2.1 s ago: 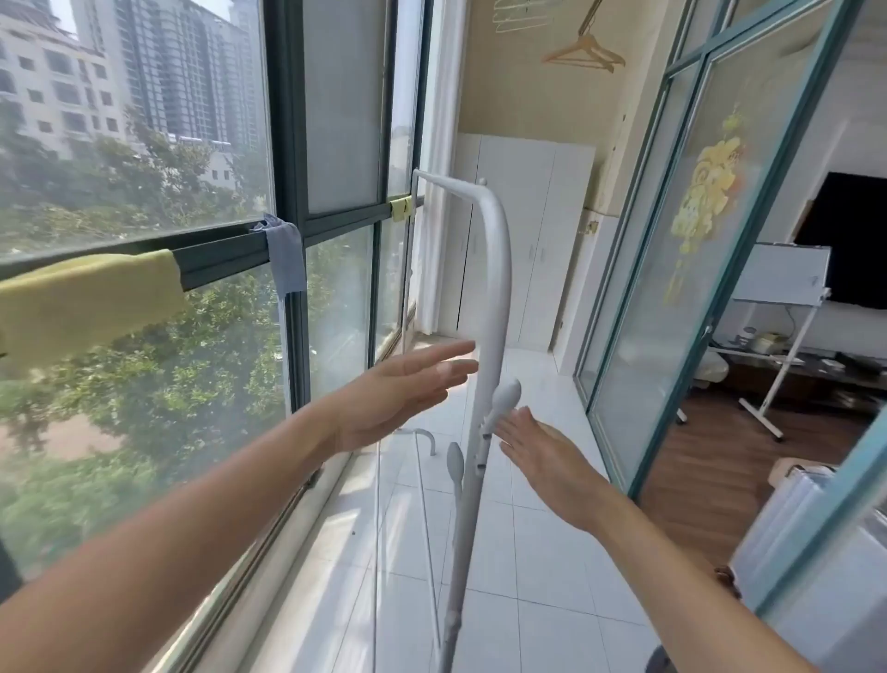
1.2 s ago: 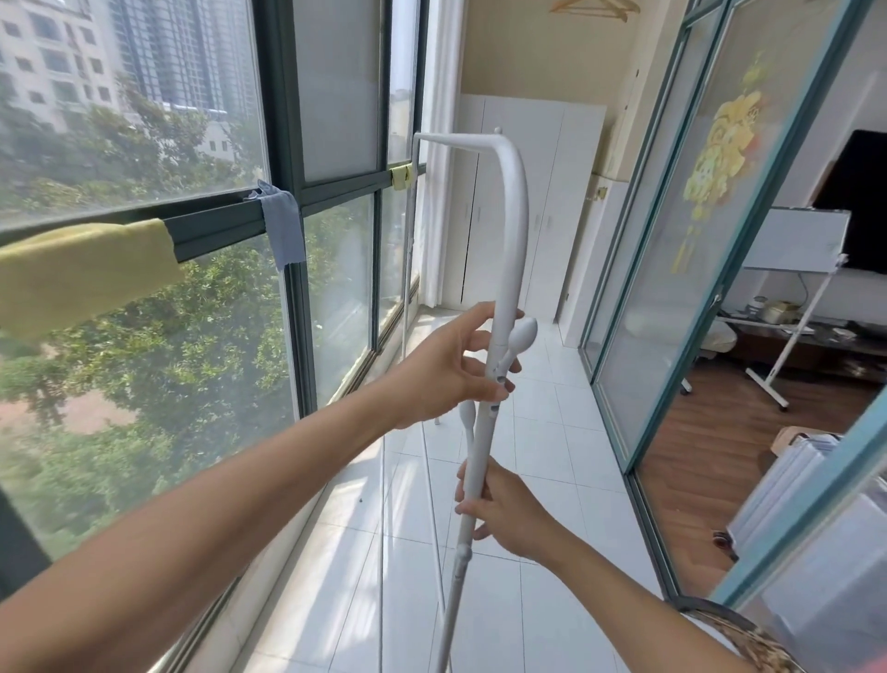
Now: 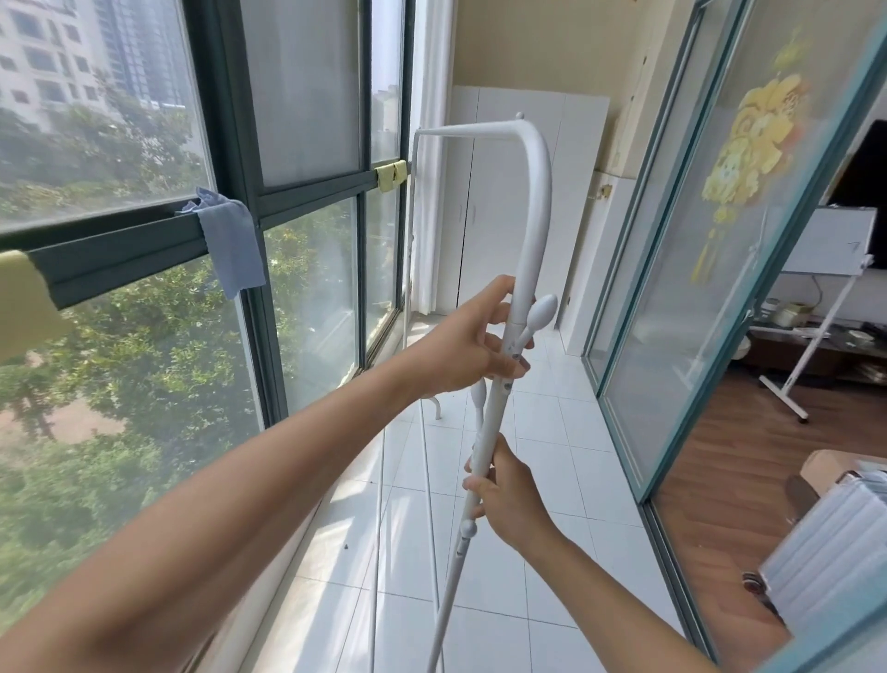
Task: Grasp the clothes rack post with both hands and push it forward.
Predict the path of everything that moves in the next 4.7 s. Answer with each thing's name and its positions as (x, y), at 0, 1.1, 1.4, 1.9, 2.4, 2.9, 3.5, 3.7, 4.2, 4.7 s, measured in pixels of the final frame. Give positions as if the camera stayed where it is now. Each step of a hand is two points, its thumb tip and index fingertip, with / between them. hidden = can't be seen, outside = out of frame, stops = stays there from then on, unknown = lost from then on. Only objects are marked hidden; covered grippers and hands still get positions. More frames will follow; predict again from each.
white metal clothes rack: (504, 372) (505, 258) (502, 240) (497, 218) (507, 209) (508, 208) (505, 211) (504, 211) (506, 211) (507, 223)
left hand: (521, 367)/(528, 315) (513, 245)/(518, 216) (508, 231)/(513, 205) (501, 209)/(504, 190) (513, 201)/(514, 184) (514, 199)/(515, 184) (510, 202)/(510, 189) (511, 201)/(510, 189) (510, 209)/(511, 196) (517, 246)/(513, 242)
right hand: (473, 479)/(471, 465) (492, 319)/(490, 309) (490, 295)/(490, 286) (489, 263)/(488, 256) (501, 248)/(501, 242) (504, 242)/(503, 236) (502, 242)/(501, 235) (501, 242)/(500, 236) (507, 239)/(503, 233) (537, 251)/(537, 253)

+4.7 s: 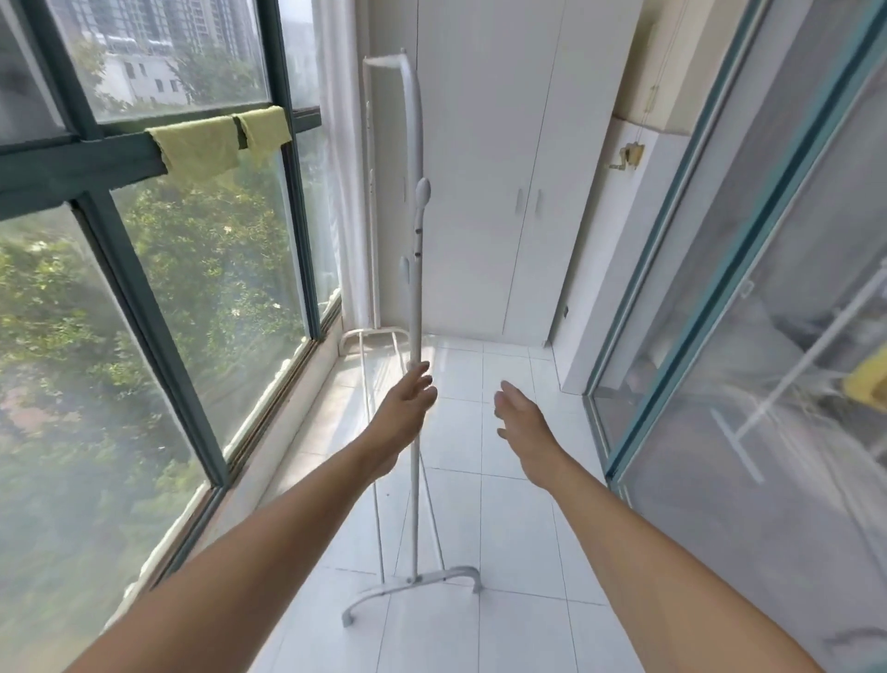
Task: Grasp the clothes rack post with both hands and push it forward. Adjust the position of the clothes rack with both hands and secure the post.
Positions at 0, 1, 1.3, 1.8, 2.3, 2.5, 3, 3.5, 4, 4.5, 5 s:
white metal clothes rack: (417, 284) (417, 284) (417, 284) (417, 284) (417, 284) (417, 284) (417, 284) (427, 286) (407, 283) (330, 269) (244, 260)
left hand: (434, 391)/(428, 363) (600, 338)/(584, 327) (568, 315)/(552, 307) (501, 263)/(488, 259) (432, 281)/(410, 285) (444, 300)/(419, 304) (451, 329)/(430, 326) (432, 319)/(420, 306) (407, 319)/(410, 302) (334, 306)/(336, 287) (253, 297)/(258, 275)
right hand: (497, 394)/(501, 382) (659, 330)/(645, 331) (622, 302)/(610, 303) (533, 242)/(523, 245) (436, 252)/(418, 259) (429, 258)/(407, 266) (434, 229)/(401, 228) (425, 222)/(429, 213) (399, 213)/(398, 211) (313, 191)/(309, 190) (217, 178)/(201, 182)

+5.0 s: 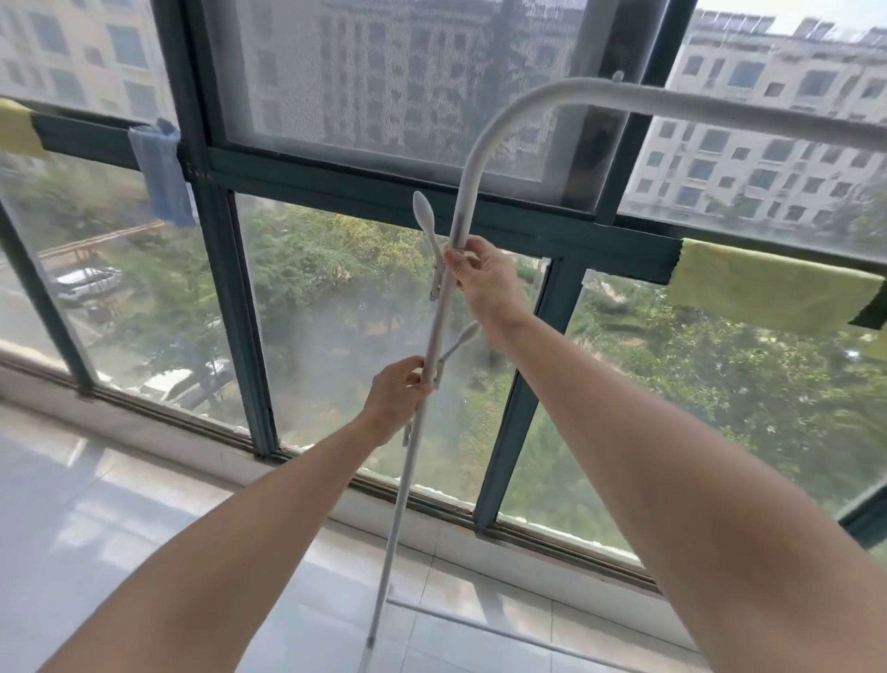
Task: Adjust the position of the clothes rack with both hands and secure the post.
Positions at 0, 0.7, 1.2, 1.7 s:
white metal clothes rack: (435, 347) (461, 306) (451, 301) (451, 302)
left hand: (429, 387)/(442, 373) (459, 341)/(466, 329) (449, 340)/(456, 330) (446, 333)/(455, 319)
right hand: (446, 253)/(439, 250) (475, 229)/(472, 229) (460, 233)/(458, 232) (474, 241)/(476, 234)

